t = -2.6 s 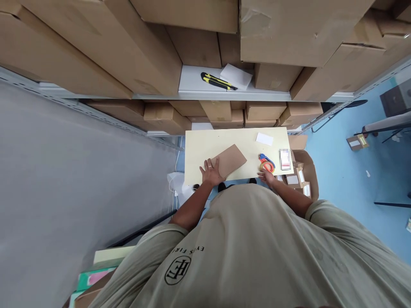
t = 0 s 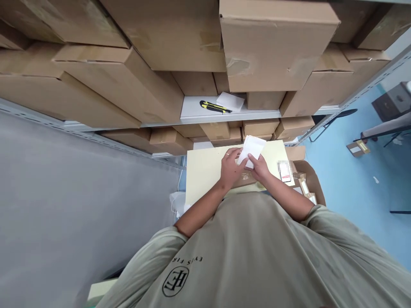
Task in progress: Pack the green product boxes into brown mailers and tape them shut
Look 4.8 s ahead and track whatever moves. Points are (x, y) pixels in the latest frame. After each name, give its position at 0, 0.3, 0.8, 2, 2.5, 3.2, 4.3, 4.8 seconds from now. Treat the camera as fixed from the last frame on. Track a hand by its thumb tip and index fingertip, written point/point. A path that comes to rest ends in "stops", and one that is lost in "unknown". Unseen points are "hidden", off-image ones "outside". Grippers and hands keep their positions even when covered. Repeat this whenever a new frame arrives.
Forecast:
white shipping label: (251, 151) (248, 158) (232, 168) (226, 170) (230, 176) (233, 167) (225, 180) (212, 165)
white shipping label: hidden hidden hidden (253, 157) (258, 150) (250, 152) (251, 183) (257, 166)
left hand: (248, 158)/(245, 149) (244, 160)/(238, 156) (235, 161)/(226, 144) (217, 166)/(208, 168) (210, 165)/(217, 166) (243, 164)/(235, 165) (240, 170)/(236, 171) (221, 151)/(216, 153)
right hand: (247, 153)/(247, 151) (245, 158)/(243, 152) (231, 166)/(228, 158) (247, 163)/(248, 154) (250, 159)/(254, 148) (253, 152)/(260, 140) (239, 173)/(244, 174) (253, 155)/(258, 158)

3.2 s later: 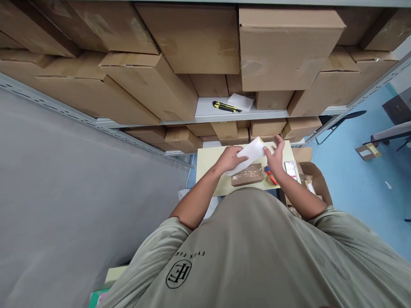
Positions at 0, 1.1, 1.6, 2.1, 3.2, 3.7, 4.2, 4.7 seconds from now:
white shipping label: (243, 160) (235, 171) (223, 157) (232, 159) (248, 167) (248, 167) (250, 167) (236, 157)
white shipping label: (258, 147) (259, 176) (264, 161) (273, 158) hidden hidden hidden hidden
left hand: (252, 158)/(243, 159) (249, 163)/(245, 165) (231, 145)/(226, 148) (231, 146)/(227, 148) (239, 152)/(238, 157) (239, 154)/(237, 158) (243, 156)/(234, 159) (243, 149)/(237, 154)
right hand: (261, 147)/(268, 136) (248, 166)/(252, 168) (260, 151)/(265, 154) (273, 150)/(276, 153) (240, 158)/(247, 158) (240, 160)/(247, 158) (239, 158)/(245, 156) (238, 152)/(238, 153)

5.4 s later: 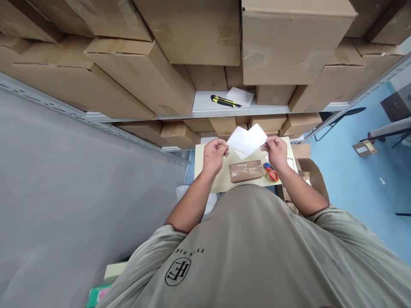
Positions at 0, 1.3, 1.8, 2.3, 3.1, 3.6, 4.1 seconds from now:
white shipping label: (256, 138) (255, 148) (256, 147) (247, 151) (249, 157) (246, 168) (246, 169)
right hand: (265, 135)/(267, 141) (256, 140)/(259, 144) (257, 140)/(259, 143) (246, 148)/(249, 150) (257, 155)/(259, 158) (254, 165)/(256, 168) (256, 168)/(256, 171)

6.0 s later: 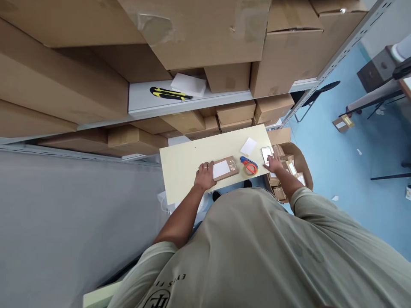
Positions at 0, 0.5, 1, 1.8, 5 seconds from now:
brown cardboard mailer: (224, 169) (222, 170) (213, 177) (311, 171) hidden
white shipping label: (221, 169) (219, 170) (216, 174) (313, 166) hidden
left hand: (214, 181)/(212, 162) (213, 182)/(211, 162) (209, 182)/(212, 162) (221, 189)/(212, 171) (233, 289)/(234, 291)
right hand: (264, 165)/(266, 161) (249, 164)/(250, 154) (224, 182)/(213, 161) (303, 176)/(323, 165) (206, 218)/(207, 214)

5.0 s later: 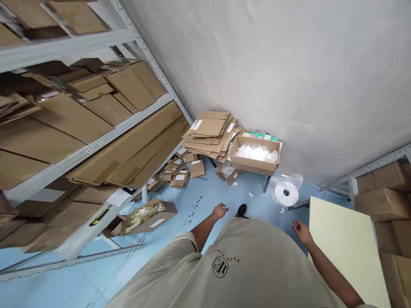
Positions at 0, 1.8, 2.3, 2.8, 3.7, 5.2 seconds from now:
green and white product box: (245, 134) hidden hidden (250, 126) (342, 195) (402, 290)
right hand: (292, 224)/(292, 225) (264, 235)/(265, 237) (263, 230)/(265, 233) (270, 224)/(273, 227) (328, 260)/(333, 259) (371, 265)/(399, 292)

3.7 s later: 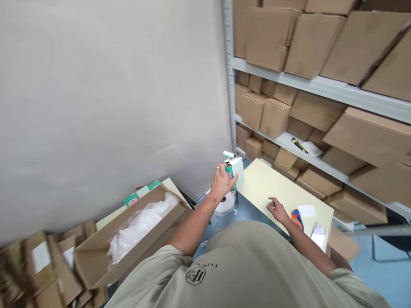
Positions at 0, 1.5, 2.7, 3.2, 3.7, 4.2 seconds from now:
green and white product box: (234, 170) (283, 178) (295, 189) (286, 193) (279, 196) (270, 197)
left hand: (235, 173)/(228, 167) (281, 164)/(283, 164) (292, 178)/(293, 178) (284, 185)/(289, 182) (278, 195)/(282, 192) (271, 197)/(275, 194)
right hand: (266, 206)/(268, 201) (272, 184)/(284, 179) unknown

